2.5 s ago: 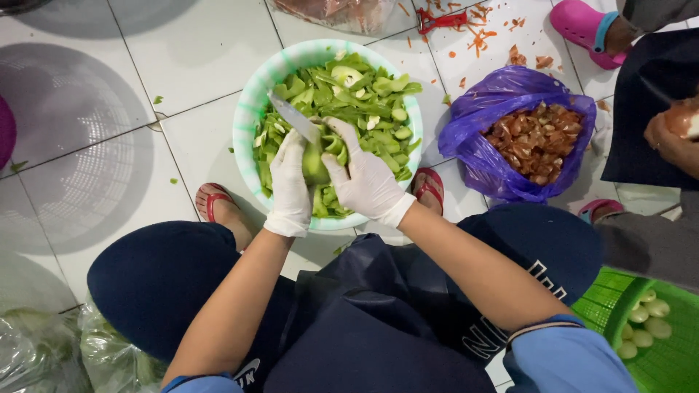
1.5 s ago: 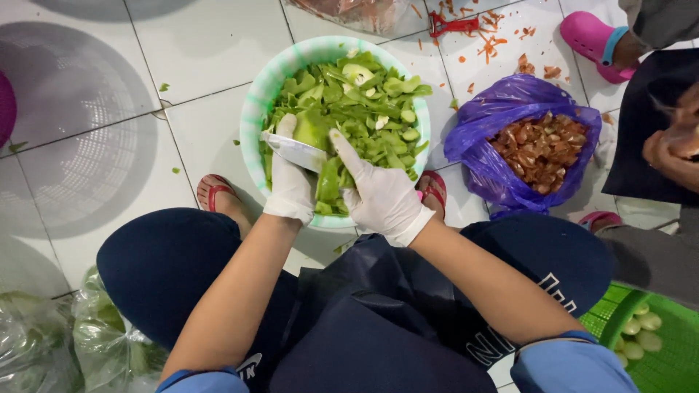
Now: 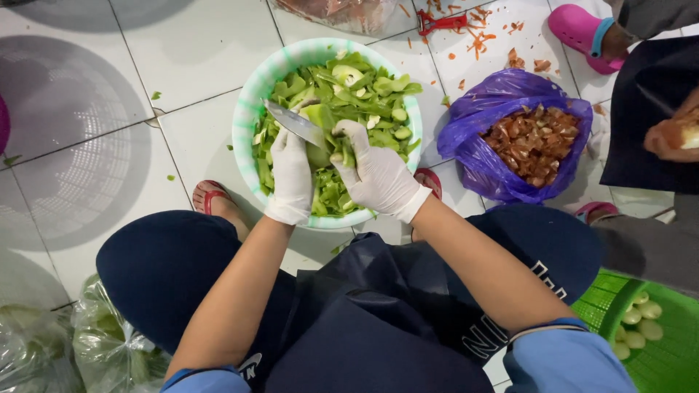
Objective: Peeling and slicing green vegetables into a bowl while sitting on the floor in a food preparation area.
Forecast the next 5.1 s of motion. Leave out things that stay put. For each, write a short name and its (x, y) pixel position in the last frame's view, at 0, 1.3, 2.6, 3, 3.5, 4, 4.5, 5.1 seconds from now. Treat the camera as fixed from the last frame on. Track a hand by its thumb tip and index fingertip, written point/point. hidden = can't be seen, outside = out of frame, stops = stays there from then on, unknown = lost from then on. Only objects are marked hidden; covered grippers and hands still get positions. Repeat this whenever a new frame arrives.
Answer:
pink-handled kitchen knife: (313, 135) (309, 161) (307, 144) (320, 133) (313, 158) (303, 167) (307, 164) (307, 146)
peeled green chayote: (317, 131) (303, 146) (309, 143) (321, 167) (305, 143) (303, 141) (305, 142) (312, 149)
left hand: (297, 113)/(311, 108) (291, 122)/(295, 126) (303, 129)/(301, 121) (313, 137)/(316, 138) (280, 125)/(298, 128) (291, 114)/(309, 119) (292, 120)/(307, 123) (294, 124)/(308, 127)
right hand: (336, 158)/(333, 128) (328, 177)/(325, 133) (334, 165)/(333, 114) (337, 153)/(325, 128) (331, 172)/(334, 134) (325, 184)/(321, 133) (328, 182)/(322, 132) (331, 172)/(328, 137)

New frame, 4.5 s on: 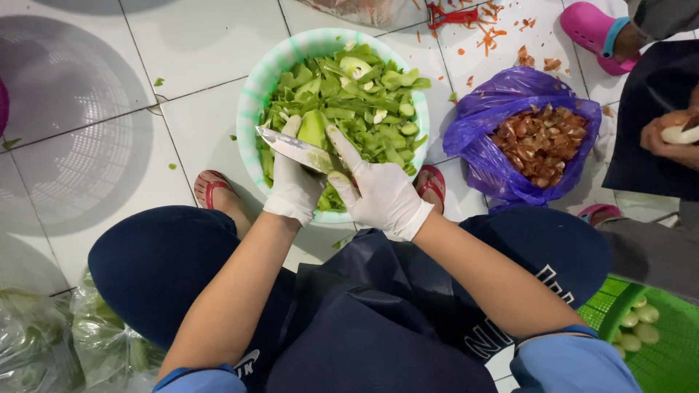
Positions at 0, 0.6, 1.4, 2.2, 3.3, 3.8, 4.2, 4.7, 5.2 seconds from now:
pink-handled kitchen knife: (315, 158) (315, 140) (325, 140) (369, 108) (334, 160) (338, 156) (336, 155) hidden hidden
peeled green chayote: (312, 135) (320, 143) (322, 157) (330, 171) (315, 147) (318, 142) (312, 143) (313, 142) (311, 166)
left hand: (300, 112)/(315, 116) (302, 116)/(316, 120) (312, 132)/(317, 133) (332, 151)/(329, 145) (288, 114)/(303, 111) (294, 113)/(304, 107) (307, 123)/(292, 105) (301, 111)/(302, 109) (311, 133)/(321, 119)
right hand: (335, 178)/(331, 126) (339, 167)/(336, 132) (343, 165)/(339, 114) (368, 112)/(372, 123) (348, 153)/(334, 139) (341, 168)/(339, 135) (339, 179)/(344, 138) (325, 164)/(332, 127) (333, 182)/(332, 156)

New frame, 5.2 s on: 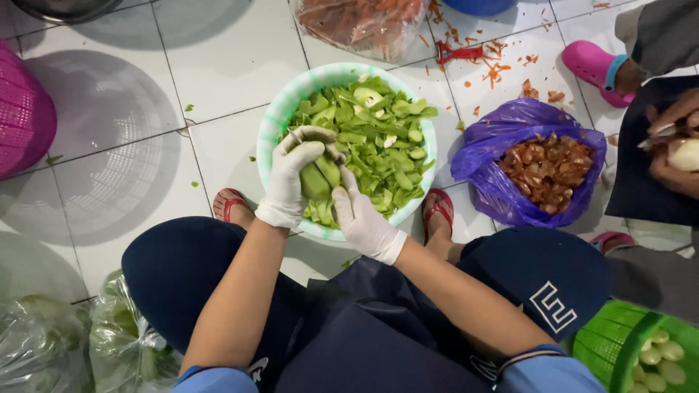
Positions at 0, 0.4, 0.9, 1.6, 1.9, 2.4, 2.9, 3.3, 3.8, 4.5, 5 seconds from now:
pink-handled kitchen knife: hidden hidden (330, 172) (362, 170) (329, 197) (339, 203) (332, 201) (329, 196) (327, 193) (328, 194) (334, 186)
peeled green chayote: (319, 176) (317, 174) (320, 174) (310, 172) (291, 155) (299, 158) (302, 158) (296, 156) (301, 155) (298, 155) (306, 157)
peeled chayote half: hidden hidden (335, 161) (352, 141) stops
left hand: (320, 146)/(329, 134) (316, 139)/(326, 127) (329, 164)/(325, 157) (314, 149)/(316, 144) (283, 134)/(281, 131) (299, 138)/(300, 134) (307, 137)/(316, 133) (292, 129)/(301, 127) (302, 129)/(307, 128) (297, 126)/(303, 128) (293, 128)/(299, 132)
right hand: (339, 192)/(340, 168) (335, 188)/(334, 158) (342, 181)/(344, 157) (362, 163)/(367, 157) (344, 216)/(328, 191) (351, 223)/(335, 194) (346, 220)/(332, 191) (343, 220)/(326, 188) (335, 219)/(325, 188) (343, 219)/(328, 188) (338, 204)/(331, 178)

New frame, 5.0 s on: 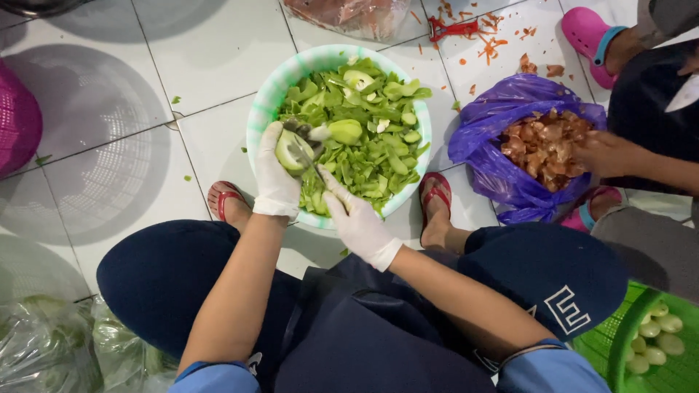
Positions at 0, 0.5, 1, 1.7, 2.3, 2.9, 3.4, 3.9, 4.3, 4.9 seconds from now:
pink-handled kitchen knife: (324, 181) (356, 159) (362, 157) (330, 166) (334, 161) (368, 181) (396, 158) (405, 145) (396, 154) (332, 175)
peeled green chayote: (294, 152) (327, 163) (330, 173) (282, 138) (312, 164) (157, 184) hidden hidden hidden hidden
peeled chayote half: (344, 131) (344, 131) (344, 131) (344, 131) (344, 131) (344, 131) (344, 131) (347, 119) (334, 99) (300, 135)
left hand: (278, 123)/(286, 126) (309, 137)/(321, 135) (332, 178)/(322, 159) (291, 140)/(270, 118) (327, 158)/(310, 141) (181, 195)/(169, 188) (212, 121)/(207, 105) (333, 146)/(352, 134) (334, 123)/(330, 99) (291, 125)/(304, 116)
right hand: (329, 199)/(321, 173) (329, 168)/(342, 151) (356, 172)/(361, 142) (346, 188)/(333, 158) (342, 177)/(347, 137) (362, 163)/(367, 158) (404, 131)/(395, 166) (411, 112)/(399, 162) (402, 133)/(399, 134) (347, 197)/(334, 168)

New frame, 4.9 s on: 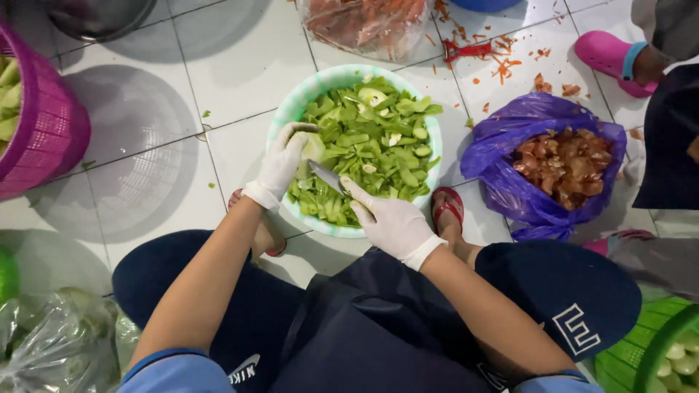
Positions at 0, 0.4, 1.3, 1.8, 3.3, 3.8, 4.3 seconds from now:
pink-handled kitchen knife: (342, 188) (340, 192) (336, 184) (347, 193) (369, 179) (369, 152) (371, 160)
peeled chayote half: (309, 148) (305, 160) (314, 163) (324, 163) outside hidden hidden
clear plastic bag of chayotes: (131, 333) (131, 333) (131, 333) (131, 333) (131, 333) (131, 333) outside
left hand: (306, 138)/(318, 129) (304, 149)/(319, 142) (301, 142)/(313, 134) (322, 166)/(320, 135) outside outside (151, 324)/(132, 314)
right hand: (356, 209)/(345, 180) (353, 214)/(338, 181) (345, 207)/(341, 177) (349, 187)/(361, 162) (365, 178)/(359, 170) (358, 172)/(360, 168) (373, 174)/(379, 132)

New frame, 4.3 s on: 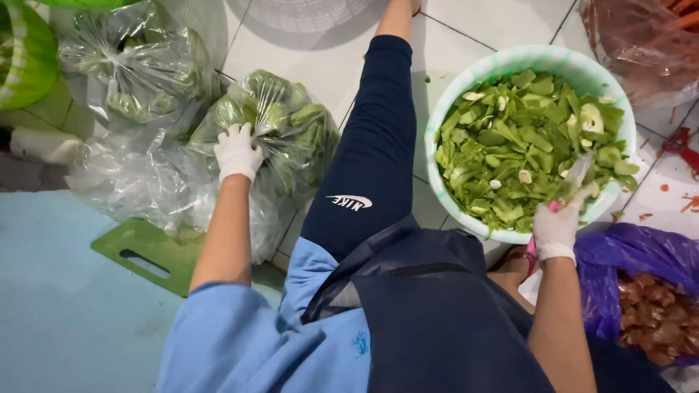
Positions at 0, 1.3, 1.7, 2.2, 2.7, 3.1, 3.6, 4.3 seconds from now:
pink-handled kitchen knife: (559, 200) (264, 155) (259, 164) (266, 158) (268, 138) (295, 95) (662, 228) (637, 250)
clear plastic bag of chayotes: (268, 133) (236, 139) (233, 129) (246, 117) (258, 118) (255, 158) (254, 131) (305, 113)
left hand: (255, 148)/(248, 127) (221, 153)/(233, 155) (220, 154)/(224, 148) (211, 167)/(215, 161) (240, 144)/(243, 139) (290, 173)/(287, 175) (294, 91)/(301, 104) (334, 29)/(341, 48)
right hand: (546, 211)/(598, 186) (267, 166)/(278, 164) (259, 175)/(270, 171) (270, 169)/(280, 166) (267, 142)/(280, 150) (293, 111)/(294, 120) outside/(681, 205) (637, 255)/(620, 255)

